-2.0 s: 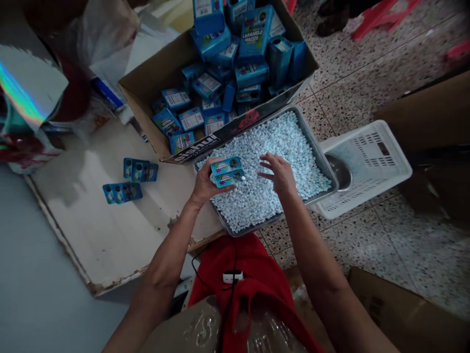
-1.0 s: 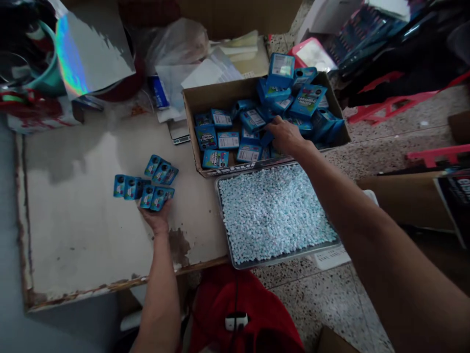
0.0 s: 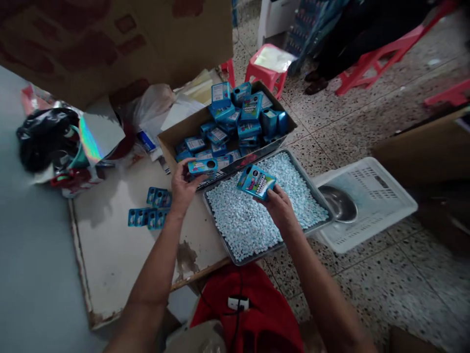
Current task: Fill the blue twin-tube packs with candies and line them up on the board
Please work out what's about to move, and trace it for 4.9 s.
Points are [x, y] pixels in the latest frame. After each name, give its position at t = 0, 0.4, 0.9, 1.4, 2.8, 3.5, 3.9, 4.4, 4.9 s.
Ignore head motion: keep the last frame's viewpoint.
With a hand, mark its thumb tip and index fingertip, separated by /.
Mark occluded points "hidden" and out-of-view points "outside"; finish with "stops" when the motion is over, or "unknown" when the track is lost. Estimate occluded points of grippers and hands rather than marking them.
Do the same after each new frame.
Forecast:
blue candy pack: [202, 168] [230, 185] [232, 195] [201, 199] [236, 202] [245, 196] [245, 193] [244, 189] [235, 198]
blue candy pack: [256, 182] [256, 197] [245, 207] [212, 207] [242, 211] [248, 207] [248, 202] [247, 199] [239, 208]
left hand: [206, 175]/[193, 161] [237, 189]/[226, 181] [249, 204]/[228, 193] [216, 206]/[203, 200] [241, 217]/[234, 200] [253, 213]/[245, 192] [253, 210]/[245, 189] [253, 208]/[242, 186] [246, 214]/[235, 194]
right hand: [266, 190]/[264, 183] [263, 208]/[260, 200] [251, 215]/[251, 208] [258, 185]/[258, 188] [259, 180]/[257, 185] [279, 180]/[267, 191] [276, 182]/[267, 196] [300, 201]/[286, 198] [277, 204]/[291, 201]

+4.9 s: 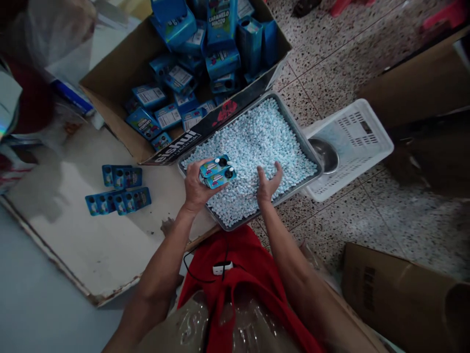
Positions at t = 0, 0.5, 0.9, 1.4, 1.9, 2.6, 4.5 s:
blue candy pack: [214, 167] [222, 165] [227, 163] [231, 156] [203, 169] [215, 166] [140, 204]
blue candy pack: [220, 178] [228, 177] [231, 175] [235, 168] [208, 181] [219, 178] [148, 205]
left hand: [229, 184]/[212, 162] [231, 182]/[218, 160] [237, 179]/[225, 156] [238, 176]/[226, 152] [219, 190]/[200, 166] [221, 186]/[213, 163] [165, 203]/[147, 199]
right hand: [263, 167]/[277, 162] [267, 150]/[249, 151] [265, 146]/[247, 155] [282, 139]/[254, 145] [261, 143]/[268, 139] [253, 143]/[238, 157] [165, 118]/[167, 117]

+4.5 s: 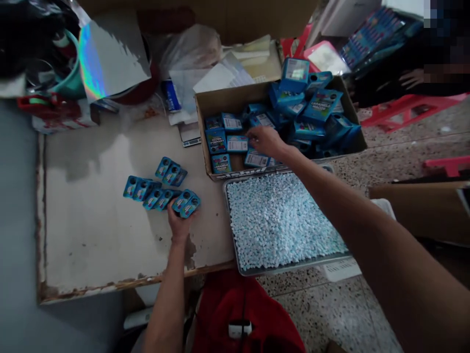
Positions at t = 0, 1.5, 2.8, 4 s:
blue candy pack: [221, 164] [250, 175] [275, 206] [228, 205]
blue candy pack: hidden [309, 197] [278, 218] [243, 220]
left hand: [200, 210]/[184, 198] [254, 181]/[248, 174] [290, 230]/[281, 214] [255, 227]/[236, 210]
right hand: [246, 141]/[249, 141] [304, 198]/[310, 185] [280, 212]/[285, 229] [299, 199]/[286, 195]

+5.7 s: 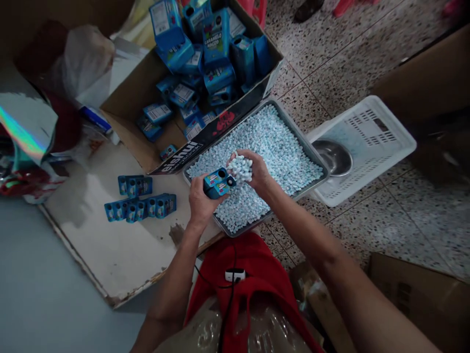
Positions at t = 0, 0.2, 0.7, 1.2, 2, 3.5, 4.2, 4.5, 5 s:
blue candy pack: [216, 179] [217, 174] [225, 168] [213, 164] [214, 173] [211, 179] [228, 166] [221, 157] [224, 175]
blue candy pack: [221, 188] [222, 184] [229, 178] [219, 176] [219, 183] [215, 189] [229, 177] [225, 170] [228, 188]
left hand: [227, 194]/[210, 176] [234, 192]/[214, 172] [239, 184]/[219, 163] [229, 184]/[209, 161] [226, 188]/[211, 169] [224, 195]/[208, 174] [232, 185]/[225, 160] [235, 185]/[220, 156] [236, 199]/[221, 171]
right hand: [238, 150]/[235, 160] [250, 144]/[241, 158] [256, 141]/[238, 159] [280, 161]/[274, 160] [257, 155]/[243, 162] [241, 158]/[249, 157] [266, 156]/[242, 158] [260, 168]/[253, 159] [229, 193]/[227, 170]

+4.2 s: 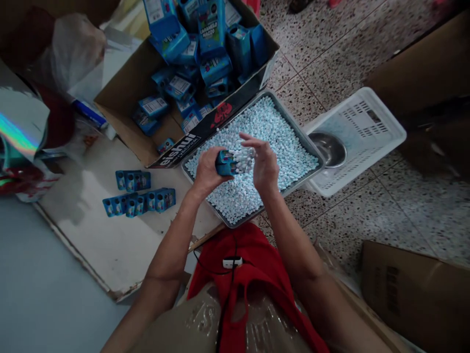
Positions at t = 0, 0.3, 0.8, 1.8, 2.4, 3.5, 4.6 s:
blue candy pack: [225, 158] [218, 149] [222, 166] [192, 192] [214, 171] [137, 240] hidden
blue candy pack: [227, 169] [224, 162] [227, 179] [201, 201] [220, 182] [152, 239] hidden
blue candy pack: hidden hidden hidden hidden hidden [168, 132] [210, 142]
left hand: [230, 177]/[223, 151] [233, 176]/[217, 148] [235, 189]/[219, 162] [207, 208]/[189, 186] [219, 186]/[207, 166] [155, 238]/[131, 242] [169, 148]/[160, 142]
right hand: [263, 145]/[240, 148] [257, 159]/[250, 151] [227, 184]/[224, 161] [222, 163]/[222, 155] [254, 142]/[249, 148] [212, 117]/[220, 122] [215, 150]/[219, 148]

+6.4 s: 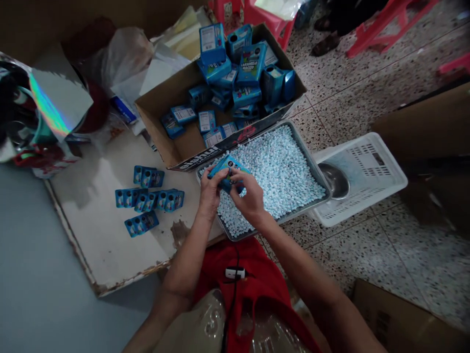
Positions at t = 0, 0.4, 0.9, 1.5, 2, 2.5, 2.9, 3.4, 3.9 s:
blue candy pack: [220, 171] [232, 179] [204, 193] [223, 184] [235, 169] [250, 170] [250, 168] [252, 168] [249, 158]
blue candy pack: [235, 173] [240, 190] [211, 203] [231, 193] [241, 179] [253, 180] [253, 179] [255, 179] [253, 168]
handful of pale blue candies: hidden hidden hidden hidden [265, 170] [281, 168] [289, 163] [282, 166] hidden
left hand: [228, 171]/[218, 166] [250, 201]/[226, 176] [219, 205]/[207, 198] [237, 198]/[221, 182] [243, 185]/[233, 165] [258, 187]/[253, 165] [260, 189]/[251, 165] [259, 186]/[251, 162] [256, 178]/[246, 155]
right hand: [234, 184]/[231, 178] [237, 210]/[235, 183] [246, 179]/[246, 175] [261, 151]/[260, 151] [268, 153]/[258, 163] [295, 151]/[272, 157] [301, 149]/[274, 153] [295, 152]/[272, 159] [292, 175]/[279, 170]

